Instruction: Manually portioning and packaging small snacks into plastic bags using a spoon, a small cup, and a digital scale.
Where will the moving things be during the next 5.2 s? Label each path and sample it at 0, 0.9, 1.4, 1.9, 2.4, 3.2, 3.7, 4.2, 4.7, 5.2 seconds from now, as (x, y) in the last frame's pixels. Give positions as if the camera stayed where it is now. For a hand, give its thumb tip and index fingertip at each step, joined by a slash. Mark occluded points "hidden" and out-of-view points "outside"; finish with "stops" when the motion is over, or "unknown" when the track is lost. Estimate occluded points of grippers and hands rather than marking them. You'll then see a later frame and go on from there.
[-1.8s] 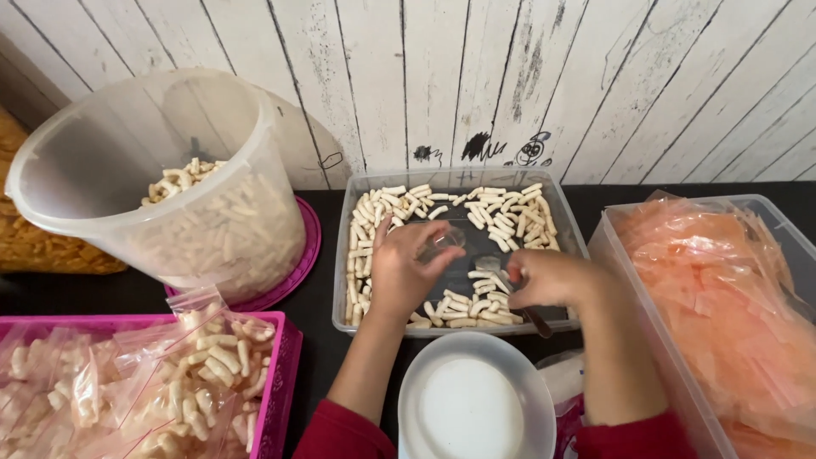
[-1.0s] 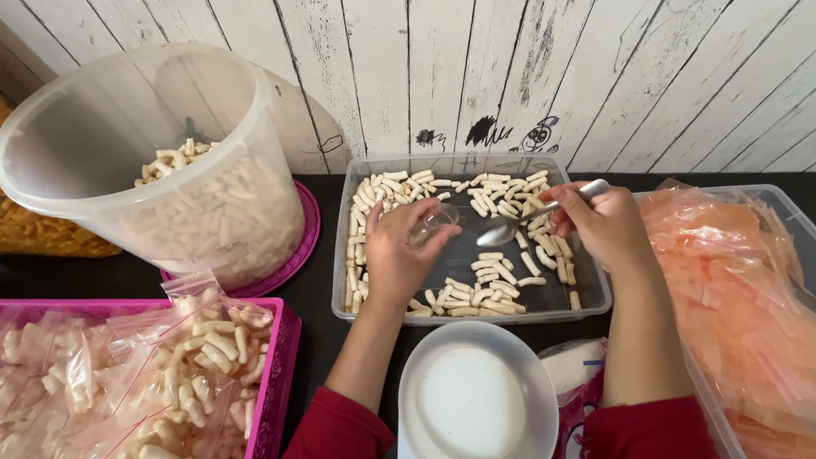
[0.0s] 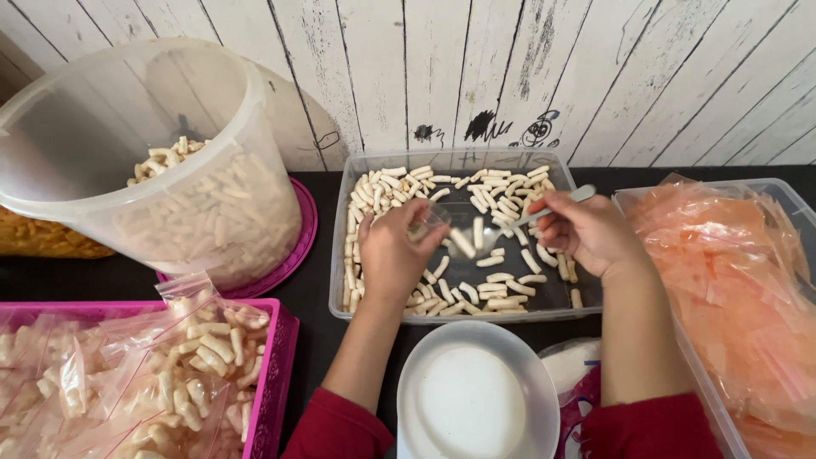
metal spoon: (529, 218) (536, 184) (488, 267) (499, 248) (550, 197) (513, 202) (488, 261) (530, 209) (544, 194) (500, 211)
small clear plastic bag: (427, 224) (428, 219) (427, 218) (421, 219) (441, 229) (425, 215) (422, 216) (423, 216) (433, 222) (447, 232)
left hand: (448, 234)/(428, 207) (459, 231)/(427, 201) (455, 229)/(423, 199) (452, 227)/(418, 200) (468, 250)/(442, 208) (454, 225)/(421, 196) (455, 222)/(421, 196) (454, 224)/(421, 196) (465, 234)/(435, 202) (477, 254)/(455, 201)
right hand: (549, 193)/(535, 206) (575, 165)/(558, 171) (486, 260)/(485, 260) (513, 227)/(506, 233) (578, 174)/(564, 188) (540, 189)/(530, 196) (484, 251)/(483, 256) (554, 182)/(543, 197) (579, 169)/(564, 183) (508, 194)/(503, 206)

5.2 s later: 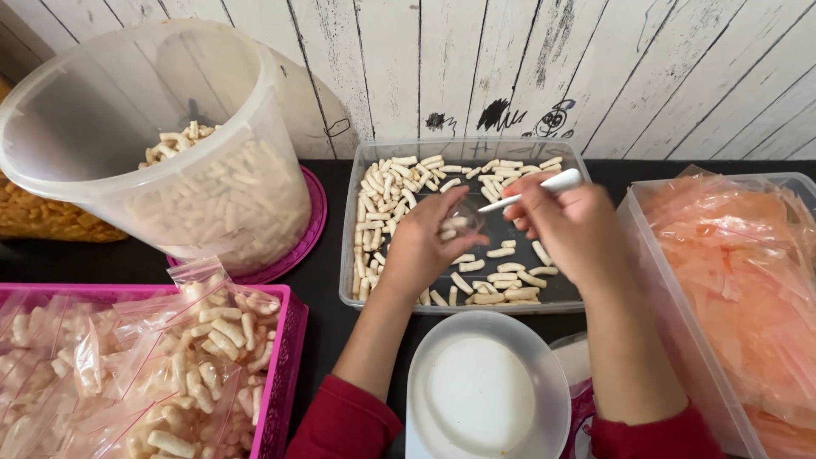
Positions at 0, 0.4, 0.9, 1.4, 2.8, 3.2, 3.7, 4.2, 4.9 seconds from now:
metal spoon: (514, 200) (554, 179) (480, 243) (503, 232) (563, 169) (484, 234) (493, 239) (485, 218) (470, 257)
small clear plastic bag: (458, 222) (436, 206) (432, 206) (429, 206) (437, 211) (436, 207) (437, 210) (429, 210) (421, 203)
left hand: (488, 245)/(466, 191) (468, 214)/(436, 176) (467, 213)/(432, 176) (463, 209)/(427, 175) (465, 212)/(434, 169) (463, 211)/(429, 168) (462, 210)/(427, 166) (454, 203)/(416, 163) (449, 199)/(408, 164)
right hand: (523, 184)/(517, 195) (586, 158)/(572, 165) (489, 223)/(485, 229) (522, 199)/(517, 215) (587, 153)/(573, 164) (494, 219)/(493, 222) (510, 212)/(506, 222) (502, 208)/(497, 208) (486, 243)/(482, 241)

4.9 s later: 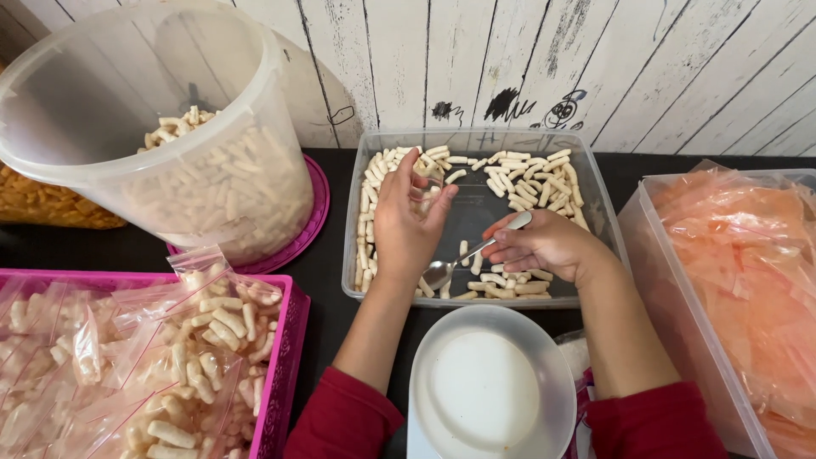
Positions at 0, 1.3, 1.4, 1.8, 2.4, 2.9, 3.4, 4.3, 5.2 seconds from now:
metal spoon: (476, 250) (517, 189) (527, 182) (522, 194) (521, 202) (516, 253) (535, 279) (535, 292) (535, 292)
small clear plastic bag: (427, 194) (441, 203) (442, 205) (446, 212) (443, 218) (440, 210) (476, 297) (488, 344) (488, 344)
left hand: (456, 190)/(415, 154) (476, 210)/(421, 149) (475, 209)/(420, 148) (476, 214)/(433, 150) (432, 188)/(441, 154) (445, 182)/(436, 172) (478, 274)/(475, 254) (463, 295)/(408, 222) (475, 264)/(457, 239)
right hand: (492, 237)/(487, 234) (542, 185)/(530, 184) (554, 188)/(542, 178) (546, 203)/(531, 193) (534, 206)/(517, 194) (515, 270)/(500, 251) (568, 333)/(544, 278) (534, 308)/(561, 250) (543, 291)/(550, 253)

